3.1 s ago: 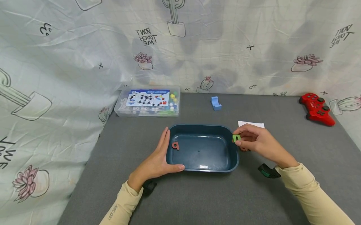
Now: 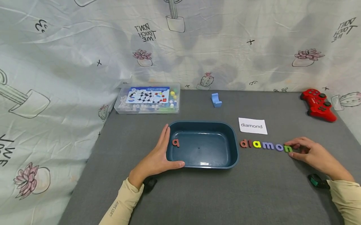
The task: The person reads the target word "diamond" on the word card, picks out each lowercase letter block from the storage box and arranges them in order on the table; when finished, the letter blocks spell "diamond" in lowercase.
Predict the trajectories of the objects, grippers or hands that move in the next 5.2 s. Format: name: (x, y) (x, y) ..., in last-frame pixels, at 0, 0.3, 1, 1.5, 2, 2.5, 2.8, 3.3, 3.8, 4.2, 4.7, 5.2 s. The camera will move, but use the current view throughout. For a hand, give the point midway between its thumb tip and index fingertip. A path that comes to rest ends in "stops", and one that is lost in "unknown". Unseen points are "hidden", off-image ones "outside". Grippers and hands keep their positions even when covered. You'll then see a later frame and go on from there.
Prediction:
reddish lowercase letter d block: (176, 142) (176, 142) (176, 142) (176, 142) (176, 142) (176, 142) (176, 142) (176, 142) (176, 142) (176, 142) (175, 144) (180, 150)
right hand: (287, 150) (287, 149) (279, 148) (285, 125) (258, 106) (222, 104) (204, 110) (185, 124) (176, 137) (173, 144) (177, 152) (177, 152)

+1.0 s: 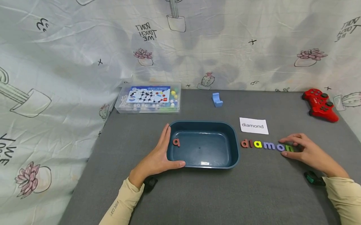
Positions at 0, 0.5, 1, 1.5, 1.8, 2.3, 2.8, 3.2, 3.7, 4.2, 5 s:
reddish lowercase letter d block: (177, 142) (177, 142) (177, 142) (177, 142) (177, 142) (177, 142) (177, 142) (177, 142) (176, 144) (181, 149) (185, 148)
right hand: (280, 148) (286, 125) (259, 107) (223, 104) (205, 110) (186, 124) (176, 137) (174, 143) (178, 152) (177, 152) (181, 150)

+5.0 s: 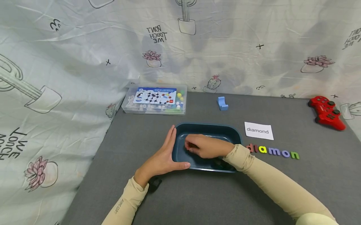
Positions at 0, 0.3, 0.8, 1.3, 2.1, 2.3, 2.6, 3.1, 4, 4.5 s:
reddish lowercase letter d block: (191, 150) (191, 148) (201, 146) (210, 144) (227, 141) (233, 140) (244, 138) (258, 138) (286, 142) (297, 146)
right hand: (186, 151) (186, 148) (196, 144) (206, 144) (225, 143) (231, 142) (241, 140) (257, 140) (284, 143) (295, 146)

